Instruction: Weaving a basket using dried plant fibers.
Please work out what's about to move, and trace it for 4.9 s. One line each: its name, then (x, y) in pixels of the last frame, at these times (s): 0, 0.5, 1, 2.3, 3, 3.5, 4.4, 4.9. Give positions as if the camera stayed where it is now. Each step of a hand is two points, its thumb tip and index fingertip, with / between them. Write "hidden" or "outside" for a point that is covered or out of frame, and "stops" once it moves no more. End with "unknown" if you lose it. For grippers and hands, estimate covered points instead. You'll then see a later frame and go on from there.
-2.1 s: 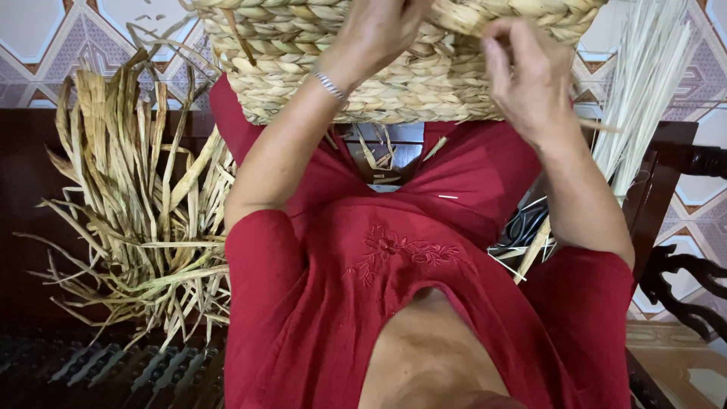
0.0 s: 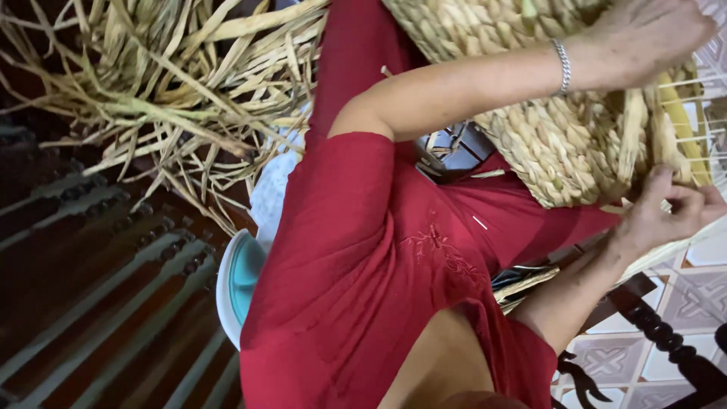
woven basket: (557, 97) (572, 96) (585, 108) (586, 98) (585, 94) (568, 83) (581, 84) (576, 81)
long dried fiber strand: hidden hidden hidden (668, 245) (685, 239) (658, 239) (640, 264) (641, 261)
right hand: (661, 175)/(662, 196) (694, 203)/(687, 208) (641, 174)/(643, 176) (688, 162)/(690, 166) (658, 122)/(680, 126) (648, 178)/(668, 177) (689, 115)/(704, 141) (679, 151)/(695, 163)

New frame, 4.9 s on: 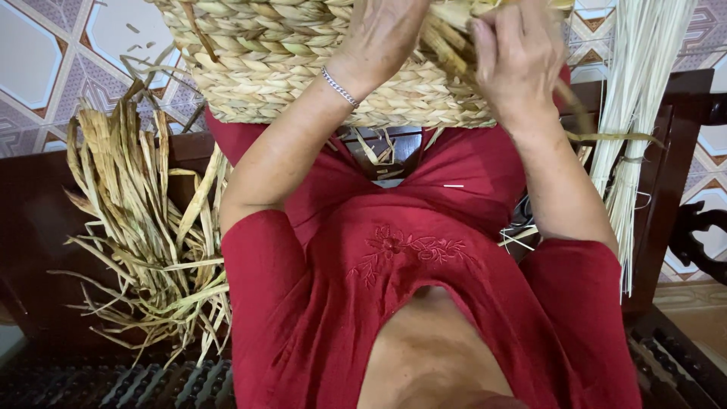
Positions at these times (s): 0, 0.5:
long dried fiber strand: (545, 125) (549, 99)
right hand: (477, 23)/(491, 22) (478, 63)/(492, 54)

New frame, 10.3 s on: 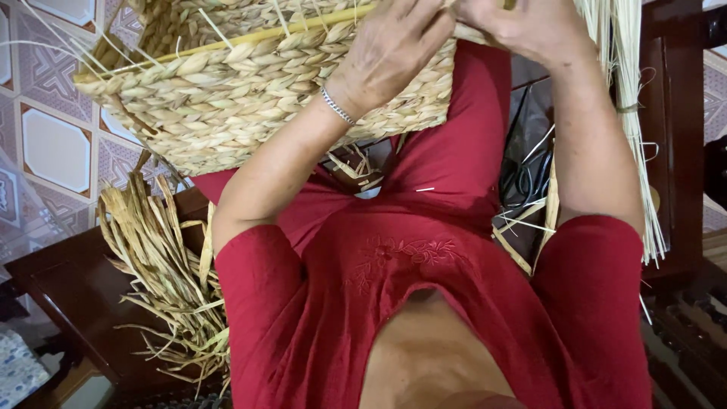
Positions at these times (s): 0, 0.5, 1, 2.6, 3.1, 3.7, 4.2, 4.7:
left hand: (430, 37)/(438, 23) (423, 19)/(427, 11) (432, 21)/(421, 21) (438, 16)/(439, 20) (437, 33)/(432, 35) (435, 21)/(435, 30) (445, 14)/(429, 14) (444, 15)/(433, 20)

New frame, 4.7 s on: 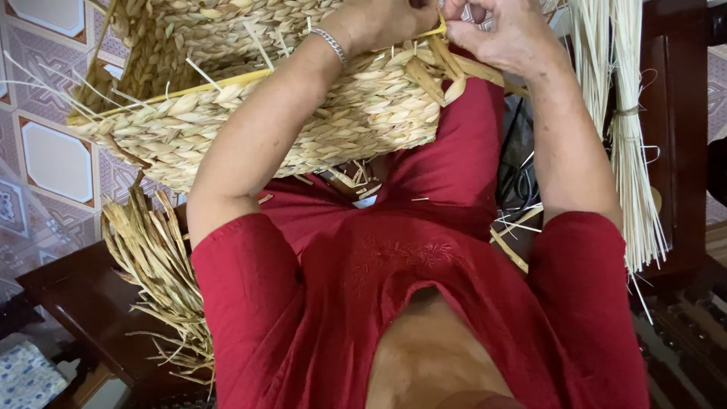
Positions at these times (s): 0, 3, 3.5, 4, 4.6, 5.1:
woven basket: (261, 85) (266, 90) (266, 91) (271, 98) (284, 103) (356, 99)
left hand: (440, 12)/(429, 17) (437, 22)/(430, 19) (454, 11)/(438, 10) outside (259, 40)/(261, 61) (221, 144)/(199, 162)
right hand: (453, 31)/(454, 20) (485, 21)/(486, 12) (464, 10)/(469, 25) outside (412, 9)/outside (473, 46)/outside

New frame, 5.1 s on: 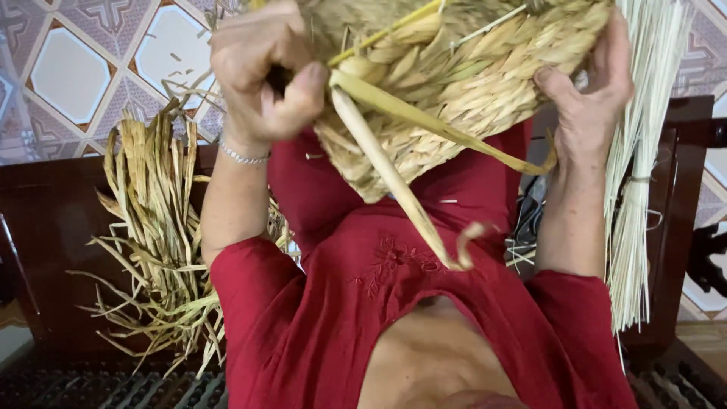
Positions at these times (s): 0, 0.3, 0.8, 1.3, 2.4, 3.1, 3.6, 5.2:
woven basket: (437, 80) (454, 92) (445, 89) (434, 89) (436, 91) (440, 86) (440, 89) (450, 91)
left hand: (320, 66)/(287, 77) (308, 58)/(293, 68) (320, 94)/(309, 95) (329, 100)/(327, 83) (341, 112)/(334, 103) (348, 81)/(351, 59) (364, 95)/(365, 83) (374, 82)/(372, 63)
right hand: (538, 76)/(596, 11) (529, 108)/(596, 56) (503, 140)/(563, 98) (424, 145)/(428, 118) (394, 85)/(400, 87) (374, 106)/(400, 111) (371, 149)/(378, 147) (452, 102)/(453, 111)

